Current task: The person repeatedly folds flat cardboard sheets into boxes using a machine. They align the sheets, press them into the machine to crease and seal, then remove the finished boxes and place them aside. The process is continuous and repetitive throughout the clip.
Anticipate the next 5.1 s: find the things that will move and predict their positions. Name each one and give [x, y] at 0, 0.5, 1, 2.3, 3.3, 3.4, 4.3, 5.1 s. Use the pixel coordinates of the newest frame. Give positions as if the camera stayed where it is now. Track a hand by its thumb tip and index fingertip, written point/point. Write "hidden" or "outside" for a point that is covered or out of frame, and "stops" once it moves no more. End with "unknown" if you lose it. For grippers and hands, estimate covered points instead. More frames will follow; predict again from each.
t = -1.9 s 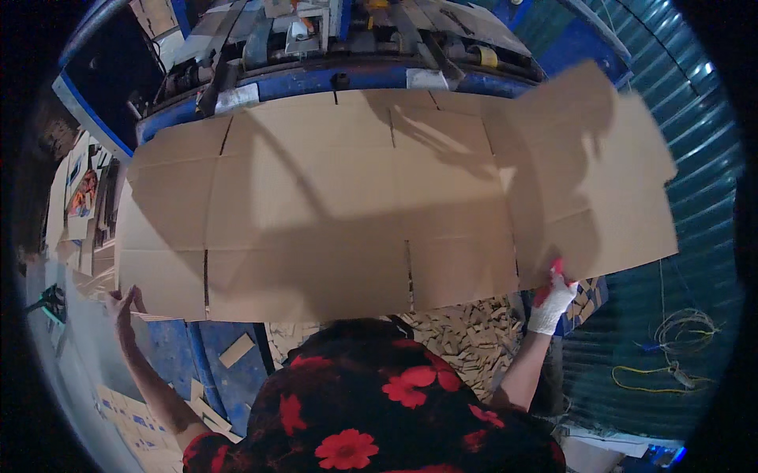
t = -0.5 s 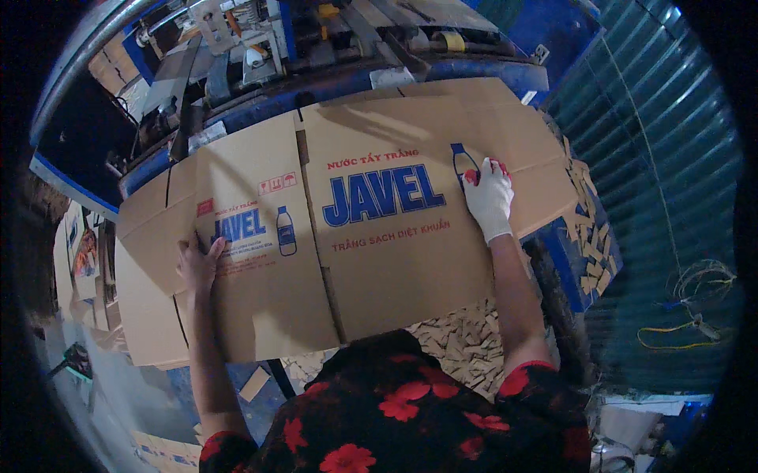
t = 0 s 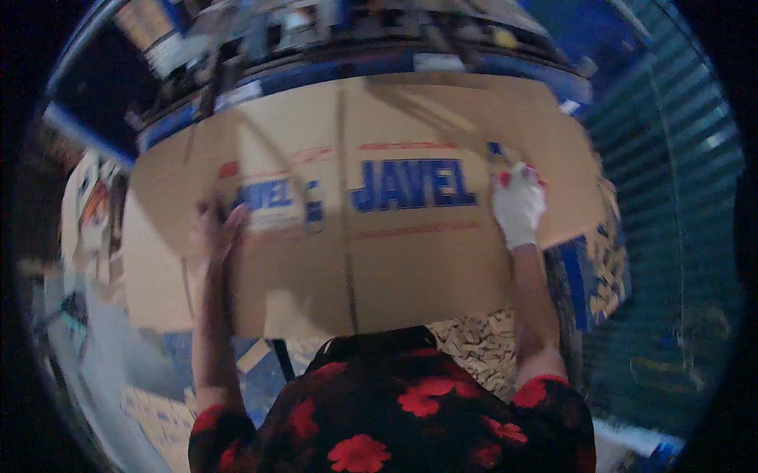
JAVEL cardboard box sheet: [361, 207] [332, 216] [324, 224] [251, 30] hidden hidden hidden hidden
JAVEL cardboard box sheet: [160, 236] [160, 236] [160, 236] [160, 236] [271, 231] [281, 253] [337, 212] [319, 76]
left hand: [245, 207]/[218, 190] [250, 201]/[221, 192] [290, 339]/[274, 289] [215, 153]/[208, 139] [139, 298]/[129, 301] [125, 334]/[113, 311] [268, 312]/[278, 280] [265, 162]/[269, 130]
right hand: [502, 177]/[519, 172] [503, 171]/[519, 159] [482, 307]/[475, 270] [468, 107]/[482, 68] [495, 223]/[497, 196] [516, 255]/[521, 228] [491, 254]/[485, 249] [461, 121]/[438, 101]

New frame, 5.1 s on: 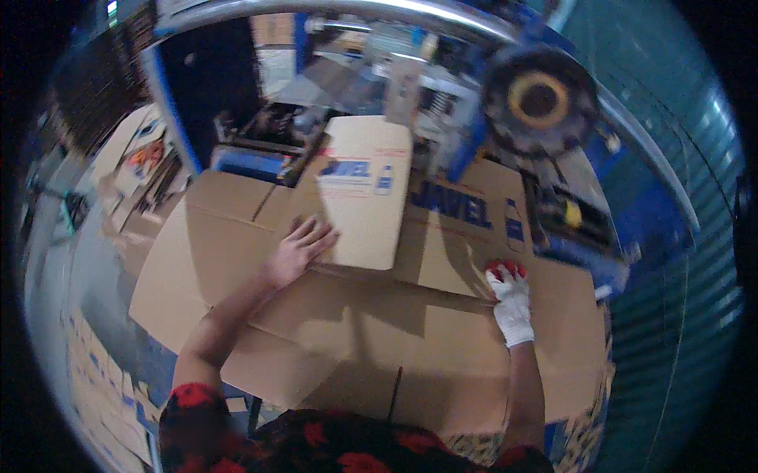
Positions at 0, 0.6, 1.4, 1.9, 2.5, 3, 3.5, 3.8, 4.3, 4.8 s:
JAVEL cardboard box sheet: [403, 207] [363, 99] hidden hidden hidden hidden hidden hidden hidden hidden
JAVEL cardboard box sheet: [367, 343] [320, 311] [409, 361] [359, 332] [359, 334] [371, 297] [395, 201] [373, 138] hidden hidden
left hand: [319, 258]/[336, 233] [160, 279]/[146, 278] [122, 288]/[118, 279] [273, 398]/[301, 384] [269, 400]/[297, 385] [283, 360]/[300, 333] [338, 263]/[359, 237] [373, 195]/[373, 172] [224, 297]/[191, 292] [217, 296]/[179, 298]
right hand: [504, 293]/[492, 269] [547, 352]/[567, 336] [554, 435]/[570, 426] [466, 421]/[461, 414] [461, 421]/[462, 418] [472, 395]/[470, 379] [497, 291]/[489, 270] [456, 232]/[458, 213] [360, 278]/[359, 252] [360, 279]/[359, 255]

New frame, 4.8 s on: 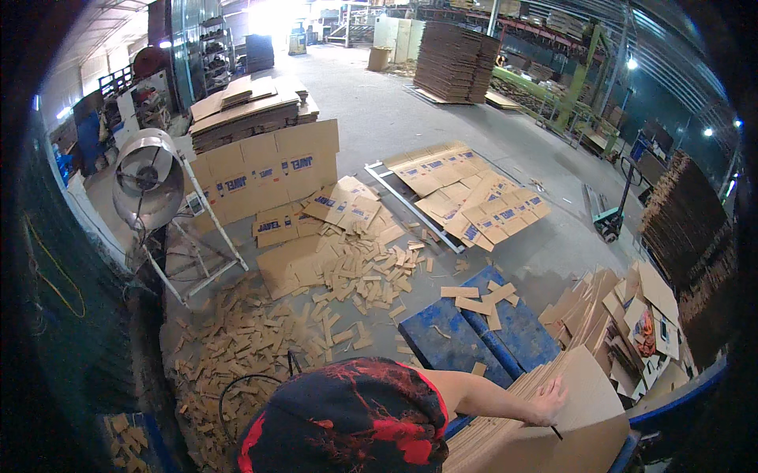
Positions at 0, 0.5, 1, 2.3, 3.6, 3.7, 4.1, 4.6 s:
JAVEL cardboard box sheet: [557, 440] [540, 466] outside outside outside outside outside outside
left hand: [550, 427]/[564, 389] [589, 386]/[583, 367] [568, 347]/[566, 355] [475, 426]/[479, 460] [530, 471]/[560, 459] [529, 472]/[559, 458] outside/[555, 467] [506, 447]/[512, 471]

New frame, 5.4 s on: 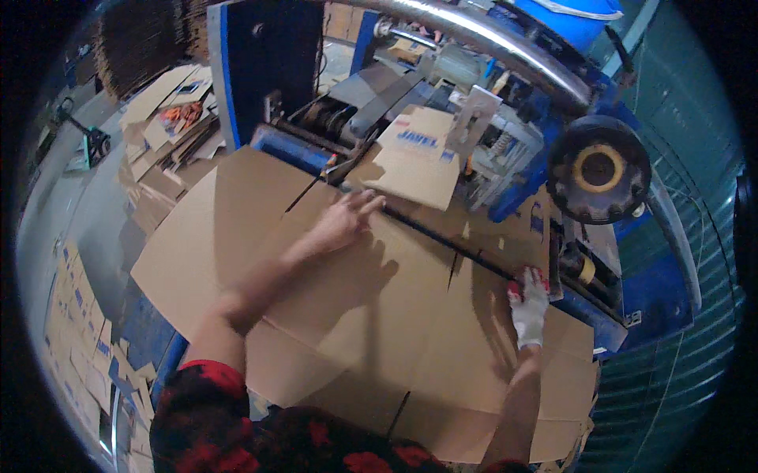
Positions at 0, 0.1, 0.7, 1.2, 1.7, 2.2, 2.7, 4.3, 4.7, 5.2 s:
JAVEL cardboard box sheet: [373, 319] [373, 319] [382, 357] [412, 399] [370, 356] [381, 343] [427, 255] hidden hidden hidden
JAVEL cardboard box sheet: hidden hidden hidden hidden [193, 253] [193, 253] [193, 253] [314, 405] [372, 377] [393, 374]
left hand: [367, 227]/[380, 199] [300, 240]/[306, 212] [147, 250]/[137, 243] [131, 240]/[139, 226] [257, 374]/[284, 364] [258, 366]/[285, 349] [324, 292]/[346, 266] [136, 324]/[137, 278] [245, 356]/[257, 325] [264, 380]/[300, 375]
right hand: [512, 294]/[527, 271] [525, 322]/[543, 301] [509, 450]/[535, 443] outside [452, 450]/[452, 455] [460, 435]/[463, 437] [497, 355]/[504, 347] [527, 458]/[542, 446] [475, 460]/[485, 449] [455, 451]/[454, 450]

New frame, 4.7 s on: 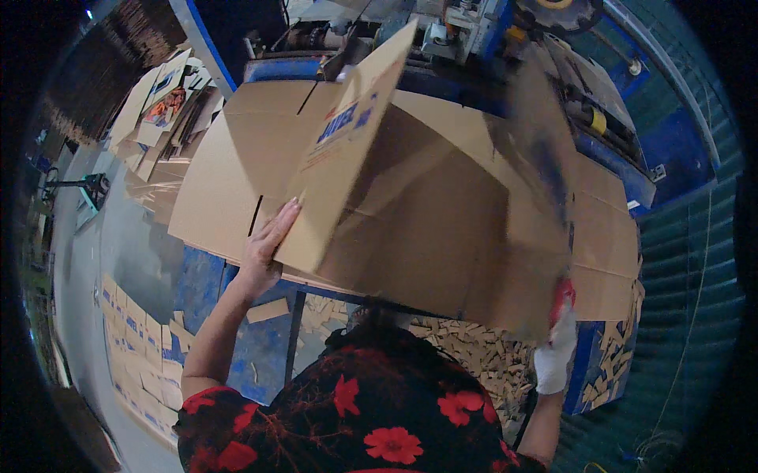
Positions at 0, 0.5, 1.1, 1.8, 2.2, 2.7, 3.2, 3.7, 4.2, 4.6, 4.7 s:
JAVEL cardboard box sheet: [415, 207] [435, 210] [435, 150] [430, 64] [398, 10] hidden hidden hidden hidden hidden hidden
JAVEL cardboard box sheet: [225, 171] [225, 171] [225, 171] [225, 171] [371, 197] [423, 216] [413, 210] [417, 212] [429, 153] [439, 95] [438, 78]
left hand: [291, 248]/[294, 207] [316, 274]/[348, 253] [322, 235]/[344, 201] [362, 99]/[369, 77] [193, 211]/[178, 212] [190, 220]/[181, 220] [243, 253]/[235, 237] [320, 280]/[349, 257] [340, 210]/[359, 180] [376, 144]/[388, 115] [383, 125]/[394, 101]
right hand: [542, 314]/[549, 297] [521, 308]/[519, 306] [530, 267]/[524, 238] [540, 139]/[532, 112] [593, 260]/[615, 247] [596, 332]/[591, 321] [540, 329]/[555, 312] [525, 318]/[526, 310] [538, 259]/[532, 237] [544, 187]/[535, 165] [543, 164]/[533, 145]

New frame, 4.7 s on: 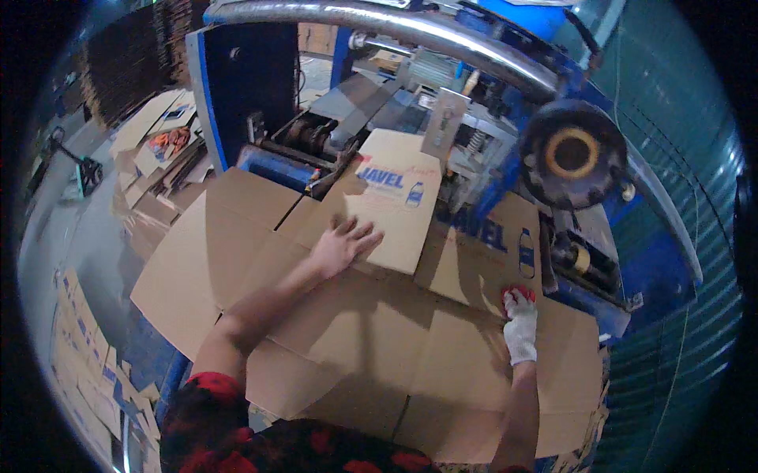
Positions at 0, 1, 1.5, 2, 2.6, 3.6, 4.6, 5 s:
JAVEL cardboard box sheet: [367, 343] [358, 354] [396, 389] [416, 390] [411, 391] [417, 395] [373, 361] [367, 360]
left hand: [359, 257]/[376, 234] [157, 294]/[146, 284] [121, 263]/[106, 242] [103, 271]/[99, 253] [139, 292]/[152, 282] [121, 245]/[134, 237] [256, 399]/[282, 384] [253, 404]/[287, 389]
right hand: [515, 314]/[508, 294] [533, 454]/[547, 446] [540, 458]/[542, 454] [518, 446]/[540, 450] [545, 471]/[544, 457] [571, 453]/[572, 441] [486, 451]/[488, 443] outside/[484, 448]

